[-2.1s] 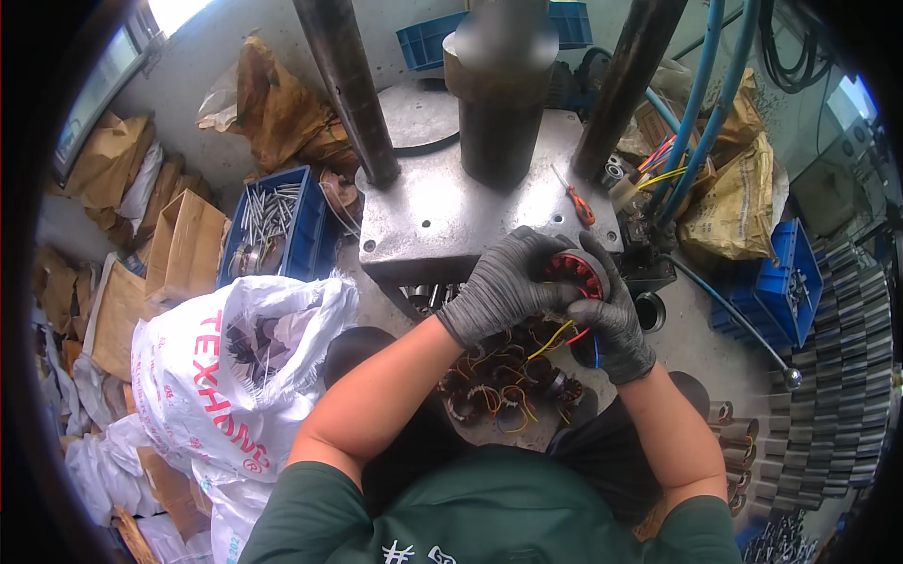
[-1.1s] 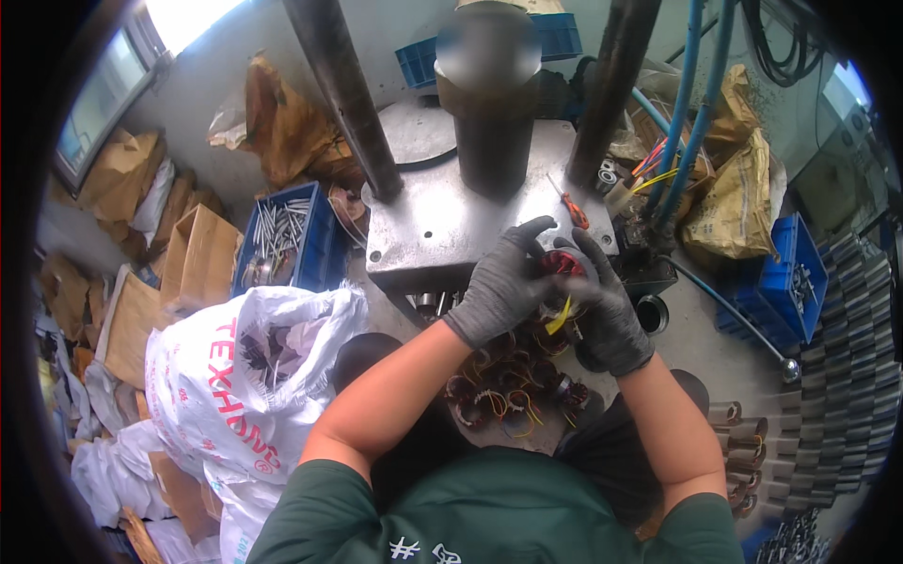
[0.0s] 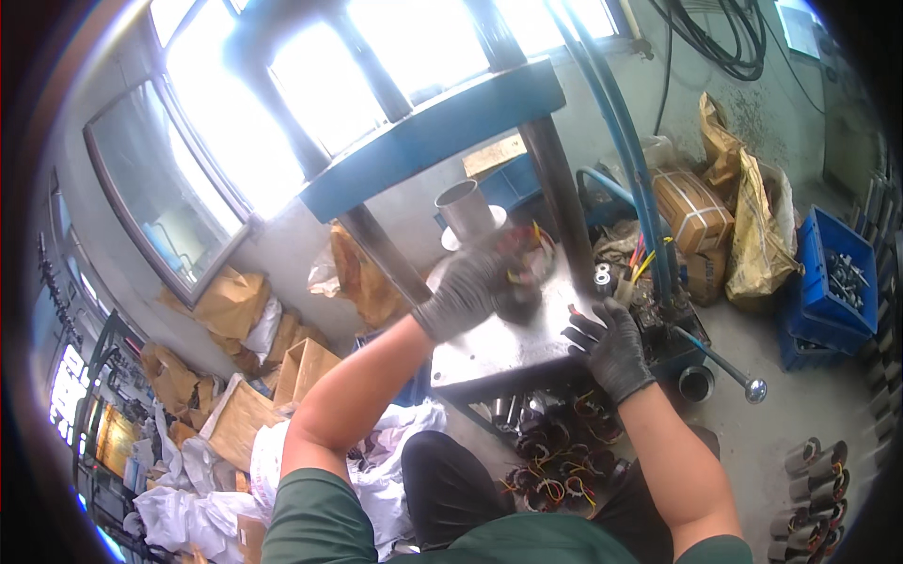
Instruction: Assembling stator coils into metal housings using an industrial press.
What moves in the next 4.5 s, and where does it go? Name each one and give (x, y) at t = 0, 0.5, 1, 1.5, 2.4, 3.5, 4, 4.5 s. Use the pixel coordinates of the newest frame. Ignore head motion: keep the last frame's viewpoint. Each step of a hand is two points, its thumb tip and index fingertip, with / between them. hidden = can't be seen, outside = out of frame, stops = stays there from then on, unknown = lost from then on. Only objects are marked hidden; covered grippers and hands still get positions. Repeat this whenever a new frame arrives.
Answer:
stator coil with colored wires: (523, 262) (447, 189) (455, 191) stops
shiny cylindrical steel housing: hidden hidden hidden hidden hidden hidden (430, 509) (368, 404)
press control lever with ball knob: (717, 360) (717, 360) (717, 360) (717, 360) (717, 360) (736, 341) (748, 310) (706, 288)
left hand: (529, 290)/(530, 263) (459, 179)/(452, 180) (454, 183)/(452, 192) (470, 194)/(460, 185) (438, 440)/(438, 437) outside/(465, 549) (441, 529)/(432, 489) (359, 421)/(349, 380)
right hand: (607, 300)/(592, 308) (578, 316)/(569, 322) (568, 321)/(560, 325) (568, 327)/(560, 330) (634, 341)/(618, 317) (781, 369)/(797, 333) (800, 285)/(814, 263) (748, 193)/(762, 182)

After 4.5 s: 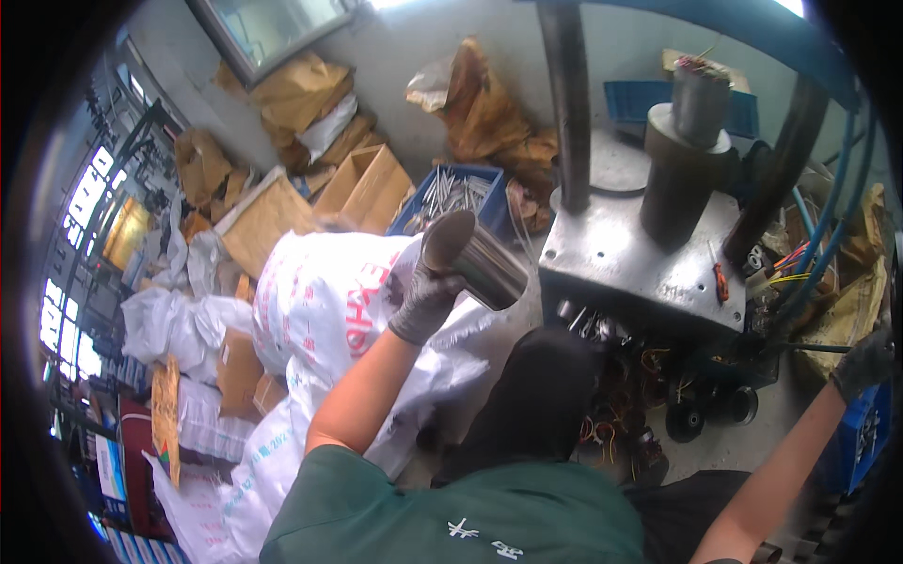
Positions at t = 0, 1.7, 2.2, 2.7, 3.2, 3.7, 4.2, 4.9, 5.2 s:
shiny cylindrical steel housing: (476, 261) (672, 311) (273, 209) hidden hidden hidden hidden hidden hidden
shiny cylindrical steel housing: hidden hidden hidden hidden hidden (455, 438) (528, 281) (623, 234) (668, 276)
shiny cylindrical steel housing: hidden hidden hidden hidden hidden (465, 411) (531, 233) (579, 203) (583, 212)
press control lever with ball knob: (821, 348) hidden hidden hidden hidden (810, 416) stops
left hand: (460, 282)/(456, 218) (667, 300)/(679, 303) (287, 250)/(303, 241) (476, 452)/(476, 423) (450, 460)/(447, 437) (465, 434)/(467, 403) (528, 256)/(523, 201) (637, 238)/(631, 220) (653, 259)/(649, 250)

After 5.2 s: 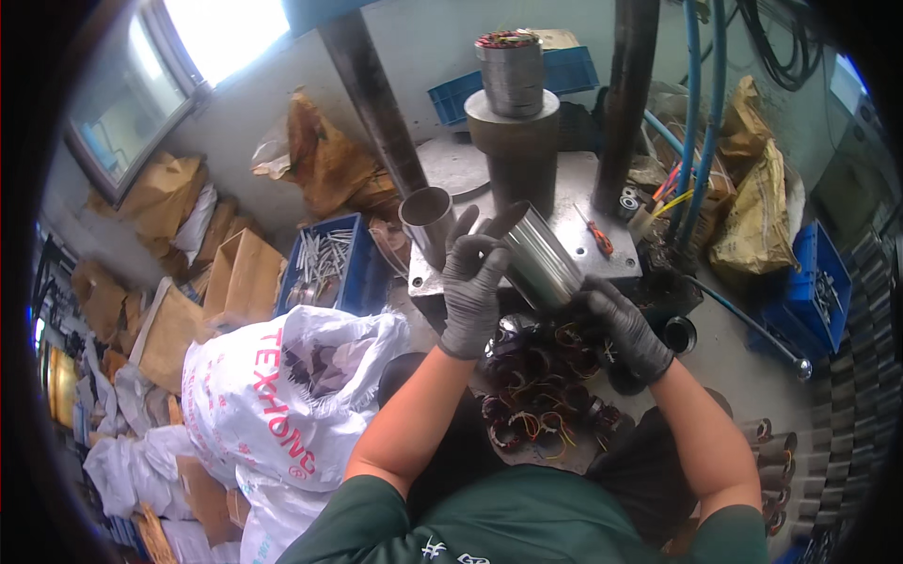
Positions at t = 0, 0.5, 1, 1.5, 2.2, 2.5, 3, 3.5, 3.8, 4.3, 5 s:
shiny cylindrical steel housing: (535, 258) (554, 256) (543, 254) (515, 244) (492, 204) (424, 42) (426, 13) (437, 1) outside (488, 11) (500, 11)
press control lever with ball knob: (751, 320) (751, 320) (751, 320) (748, 318) (726, 255) (724, 265) (726, 262) (731, 262) (734, 261) (744, 266) (748, 281)
left hand: (510, 249)/(503, 242) (527, 253)/(532, 228) (518, 248)/(555, 242) (465, 242)/(525, 232) (494, 215)/(502, 196) (440, 42)/(442, 41) outside/(427, 9) outside outside (516, 8)/outside (541, 46)/(486, 21)
right hand: (590, 301)/(576, 292) (597, 290)/(572, 267) (573, 319)/(596, 256) (803, 357)/(823, 340) (801, 192)/(808, 181) (807, 204)/(817, 194) (804, 201)/(814, 193) (805, 202)/(810, 194) (808, 198)/(808, 195) (808, 204)/(806, 196) (791, 242)/(792, 221)

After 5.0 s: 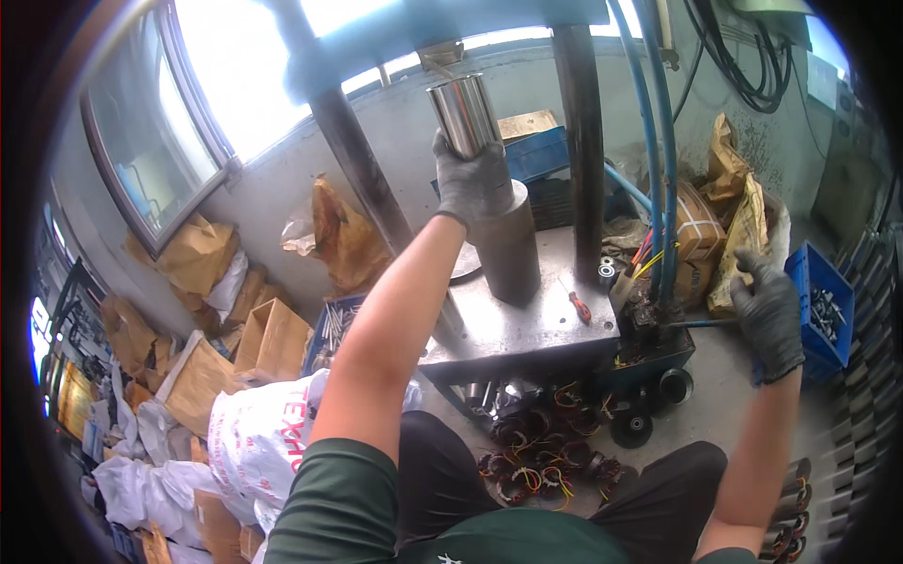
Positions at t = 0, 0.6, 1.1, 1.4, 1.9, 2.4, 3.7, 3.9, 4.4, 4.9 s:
shiny cylindrical steel housing: (466, 117) (469, 120) (469, 121) (466, 123) (466, 121) (470, 125) (466, 128) (467, 128) (474, 133) (476, 141)
press control lever with ball knob: (711, 323) (695, 374) stops
left hand: (501, 145)/(457, 126) (502, 166)/(466, 144) (504, 167)/(459, 143) (504, 168)/(460, 144) (502, 167)/(459, 142) (501, 168)/(459, 143) (491, 144)/(468, 139) (498, 149)/(471, 142) (490, 161)/(463, 152) (494, 165)/(466, 146)
right hand: (741, 276)/(741, 256) (707, 451)/(719, 449) (710, 444)/(722, 447) (710, 443)/(723, 446) (709, 442)/(724, 447) (712, 435)/(727, 443) (714, 443)/(712, 428) (710, 448)/(712, 442) (710, 441)/(718, 442) (712, 440)/(720, 440)

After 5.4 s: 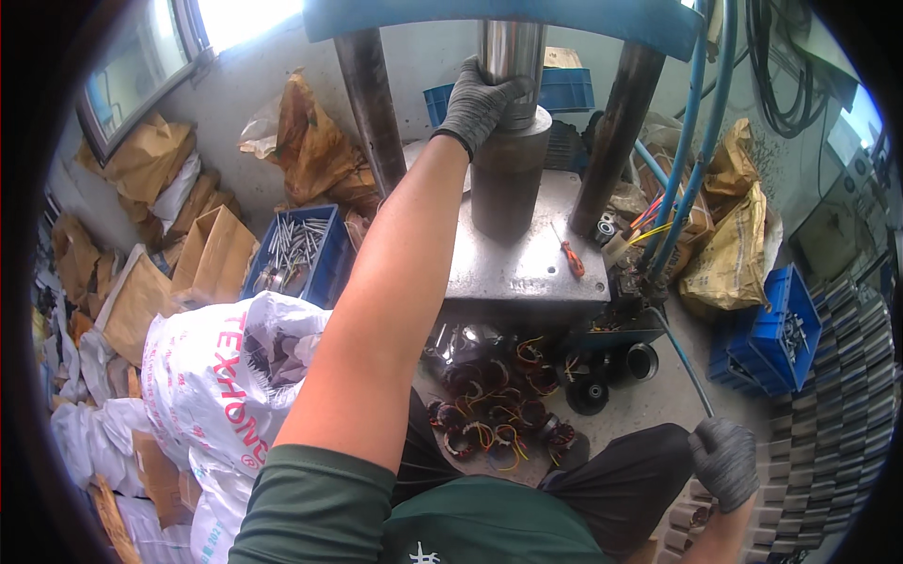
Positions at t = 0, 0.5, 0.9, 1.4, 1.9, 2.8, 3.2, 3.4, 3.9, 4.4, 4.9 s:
shiny cylindrical steel housing: (512, 62) (512, 72) (515, 75) (512, 76) (514, 79) (512, 77) (515, 79) (516, 78) (514, 78) (507, 75) (501, 209)
press control lever with ball knob: (684, 362) (687, 367) (687, 352) (688, 359) (688, 360) (687, 360) (690, 359) (690, 362) (697, 337) (713, 277) (718, 302)
left hand: (529, 83)/(495, 65) (530, 90)/(498, 75) (531, 95)/(499, 82) (530, 95)/(500, 83) (532, 96)/(501, 84) (530, 99)/(501, 85) (533, 98)/(505, 86) (533, 98)/(504, 86) (532, 98)/(502, 83) (529, 84)/(494, 53) (518, 217)/(485, 170)
right hand: (695, 438)/(704, 439) (697, 451)/(693, 433) (714, 426)/(710, 406) (709, 431)/(704, 419) (711, 434)/(703, 419) (713, 432)/(703, 423) (714, 431)/(705, 421) (711, 435)/(703, 426) (748, 379)/(741, 366) (776, 209)/(764, 182) (770, 254)/(772, 240)

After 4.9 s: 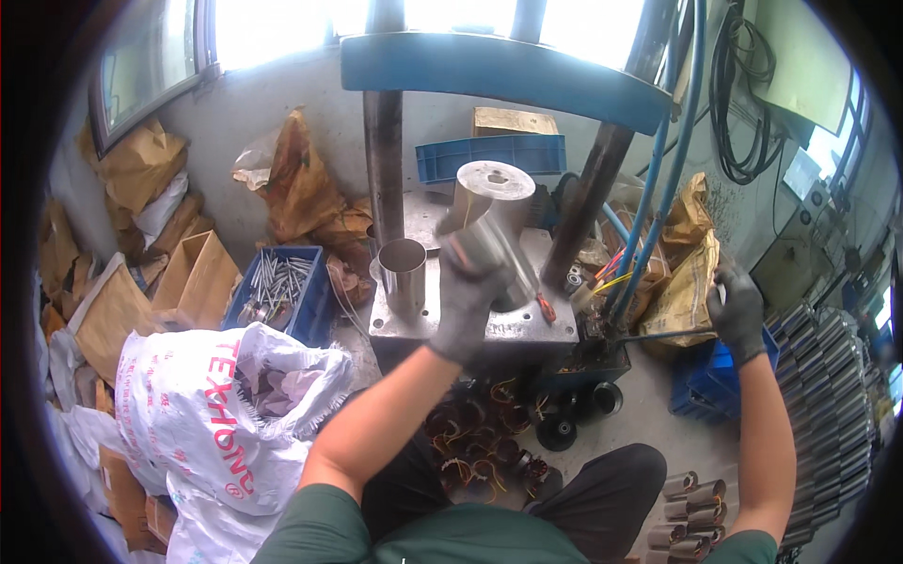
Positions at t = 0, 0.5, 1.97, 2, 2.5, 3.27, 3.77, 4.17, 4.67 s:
stator coil with colored wires: hidden hidden hidden hidden (622, 411) (653, 520) (652, 524) (658, 516) hidden
shiny cylindrical steel housing: (495, 261) (497, 318) (507, 306) (516, 316) (620, 413) (648, 521) (646, 524) (651, 515) hidden
press control lever with ball knob: (674, 334) (681, 385) stops
left hand: (509, 268)/(483, 228) (506, 317)/(497, 301) (519, 348)/(492, 287) (522, 356)/(499, 292) (501, 397)/(514, 365) (461, 430)/(475, 415) (430, 430)/(439, 413) (436, 433)/(444, 412) (436, 319)/(416, 286)
right hand: (717, 288)/(719, 276) (554, 396)/(569, 344) (529, 307)/(527, 293) (537, 315)/(531, 300) (629, 423)/(622, 419) (654, 527)/(655, 524) (642, 527)/(636, 526) (660, 523)/(647, 522) (648, 467)/(651, 462)

